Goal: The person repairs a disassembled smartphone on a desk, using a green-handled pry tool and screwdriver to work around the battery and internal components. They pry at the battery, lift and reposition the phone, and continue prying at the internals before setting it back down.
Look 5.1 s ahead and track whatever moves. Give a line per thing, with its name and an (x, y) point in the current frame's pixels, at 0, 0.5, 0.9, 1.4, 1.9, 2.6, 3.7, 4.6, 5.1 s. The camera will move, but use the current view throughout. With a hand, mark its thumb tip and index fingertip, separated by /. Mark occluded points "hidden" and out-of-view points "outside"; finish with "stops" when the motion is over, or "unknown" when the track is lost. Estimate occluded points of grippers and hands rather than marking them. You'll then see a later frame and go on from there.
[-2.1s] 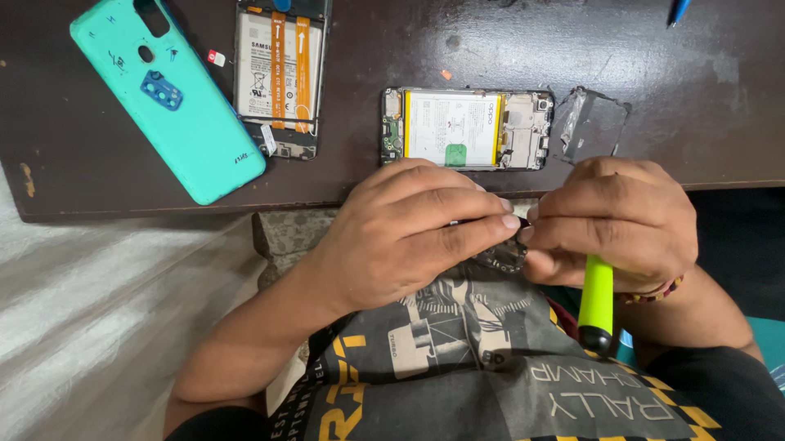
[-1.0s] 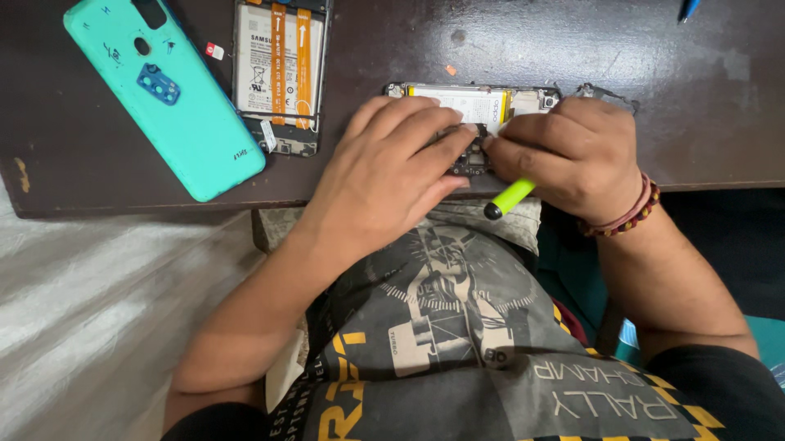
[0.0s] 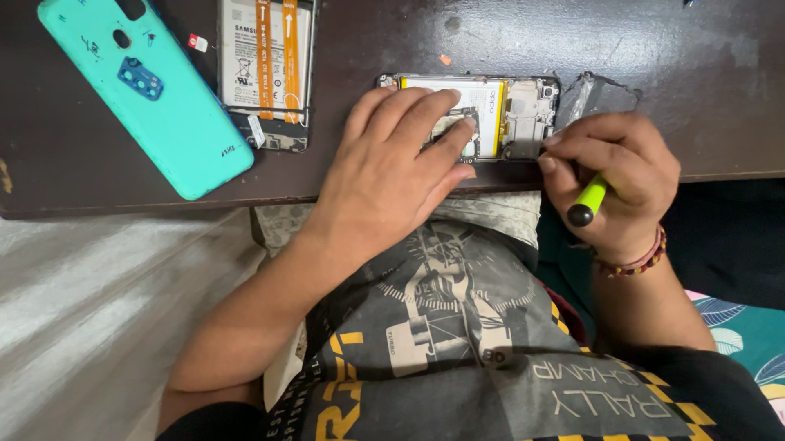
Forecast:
green-handled pry knife: (589, 202) (604, 197) (589, 195) (526, 215) (624, 216) (577, 231) (594, 211) (534, 172) (546, 191)
left hand: (467, 178)/(467, 129) (463, 146)/(472, 123) (463, 147)/(476, 127) (439, 165)/(451, 124) (430, 174)/(449, 147) (462, 152)/(477, 142) (469, 195)/(474, 143) (464, 182)/(471, 142) (463, 183)/(478, 144)
right hand: (547, 154)/(558, 147) (554, 159)/(563, 151) (540, 164)/(550, 152) (491, 186)/(495, 169) (595, 200)/(558, 183) (524, 200)/(549, 200) (550, 191)/(567, 173) (491, 145)/(510, 137) (516, 157)/(528, 159)

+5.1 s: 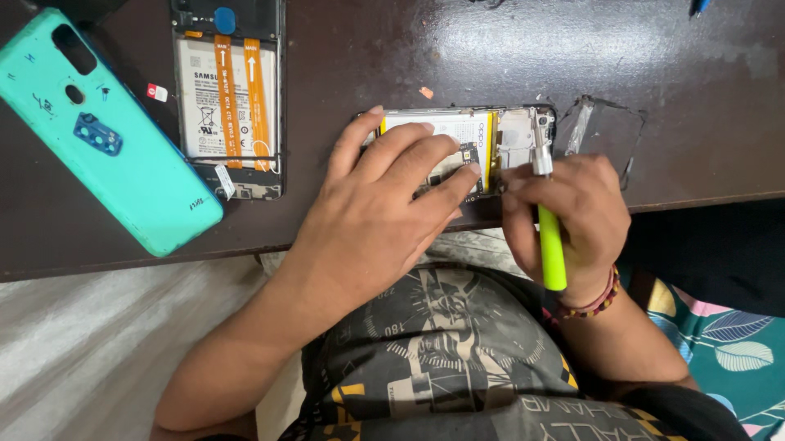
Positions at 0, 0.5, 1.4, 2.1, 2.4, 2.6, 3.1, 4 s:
green-handled pry knife: (548, 220) (561, 255) (551, 253) (528, 230) (523, 233) (524, 233) (524, 235) (552, 236)
right hand: (513, 184)/(526, 187) (525, 237)/(540, 224) (515, 233)/(529, 226) (515, 197)/(501, 171) (507, 195)/(487, 165) (509, 197)/(488, 164) (506, 198)/(480, 159) (527, 195)/(500, 162)

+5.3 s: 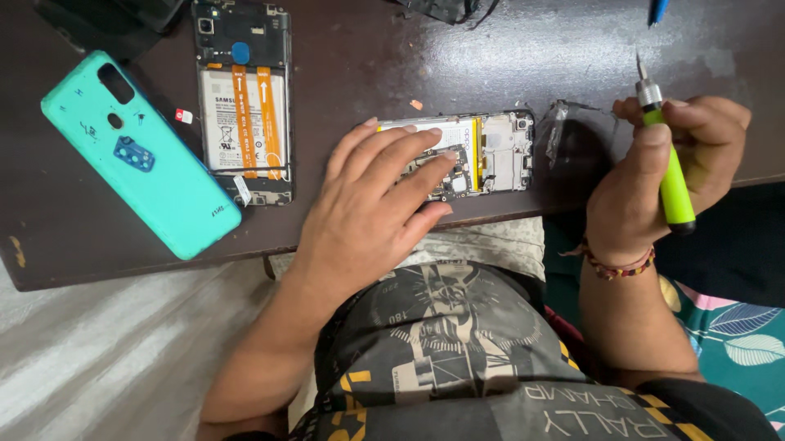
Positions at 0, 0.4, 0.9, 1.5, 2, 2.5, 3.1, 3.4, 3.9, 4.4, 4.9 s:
green-handled pry knife: (665, 159) (663, 156) (659, 181) (597, 181) (542, 160) (710, 185) (611, 210) (605, 212) (603, 212) (597, 213) (595, 218)
left hand: (445, 215)/(448, 161) (447, 212)/(447, 162) (448, 215)/(445, 142) (446, 213)/(447, 149) (445, 211)/(445, 151) stops
right hand: (657, 131)/(669, 118) (639, 127)/(667, 119) (656, 168)/(658, 146) (552, 167)/(563, 163) (525, 159)/(537, 143) (730, 157)/(677, 131) (548, 207)/(564, 205) (542, 211)/(556, 204) (543, 206)/(562, 199) (537, 202)/(556, 199) (534, 209)/(552, 205)

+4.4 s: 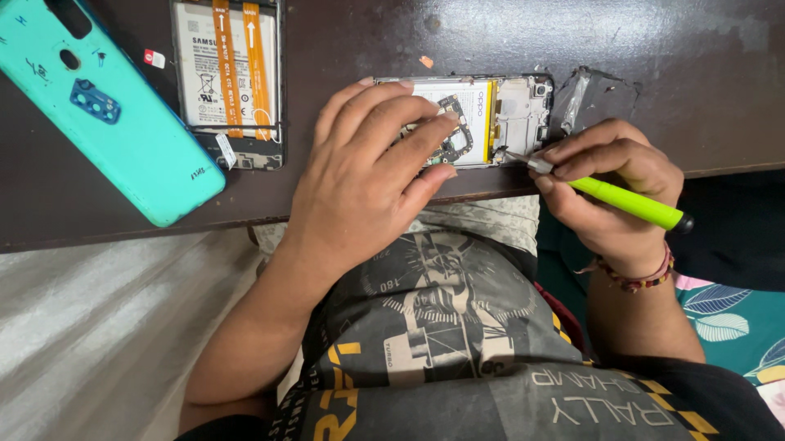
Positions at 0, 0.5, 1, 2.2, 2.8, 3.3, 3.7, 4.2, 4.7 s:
green-handled pry knife: (607, 194) (603, 198) (611, 195) (618, 193) (611, 184) (610, 199) (558, 175) (630, 155) (663, 186)
right hand: (544, 180)/(565, 176) (540, 186)/(560, 183) (551, 163)/(578, 163) (571, 162)/(599, 165) (557, 153)/(586, 155) (568, 134)/(589, 144) (536, 134)/(542, 113) (634, 107)/(630, 88) (625, 137)/(655, 129)

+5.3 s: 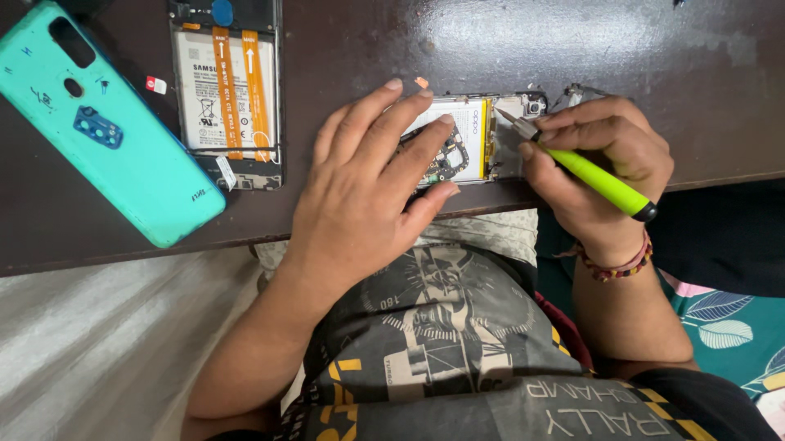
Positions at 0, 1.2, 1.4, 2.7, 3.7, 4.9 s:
green-handled pry knife: (585, 169) (629, 197) (605, 238) (589, 236) (609, 201) (584, 210)
small phone circuit board: (444, 151) (442, 149) (441, 150) (441, 141) (440, 141) (412, 148)
opened Oppo phone with yellow-edged battery: (459, 138) (459, 138) (459, 138) (459, 138) (459, 138) (427, 143)
left hand: (451, 192)/(444, 125) (449, 190)/(444, 126) (448, 189)/(442, 129) (445, 179)/(443, 127) (450, 189)/(442, 130) (422, 190)/(413, 135)
right hand: (524, 143)/(553, 140) (585, 168)/(616, 164) (560, 210)/(583, 204) (534, 209)/(558, 208) (543, 193)/(564, 181) (523, 204)/(537, 190)

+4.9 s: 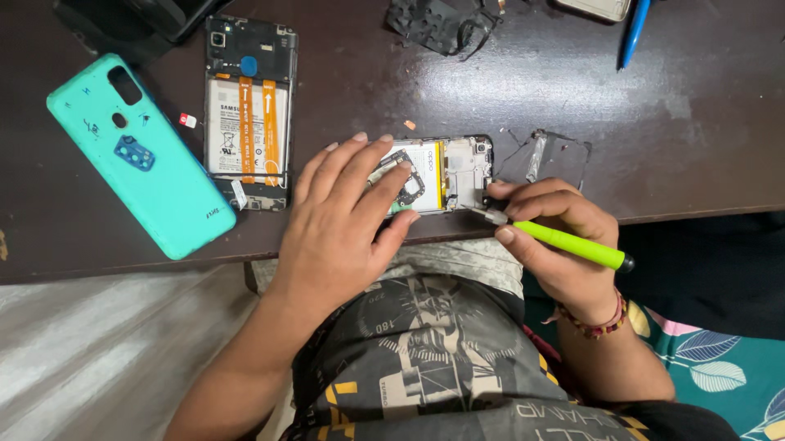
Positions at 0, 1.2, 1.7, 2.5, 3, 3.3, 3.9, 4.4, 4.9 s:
green-handled pry knife: (554, 238) (514, 211) (505, 216) (503, 217) (513, 219) (513, 222) (509, 220) (507, 220) (542, 246)
right hand: (501, 232)/(513, 220) (477, 188)/(490, 181) (474, 187)/(484, 185) (475, 186)/(482, 183) (480, 183)/(491, 184) (482, 184)/(495, 185) (472, 186)/(484, 182) (473, 190)/(486, 186) (489, 223)/(506, 220)

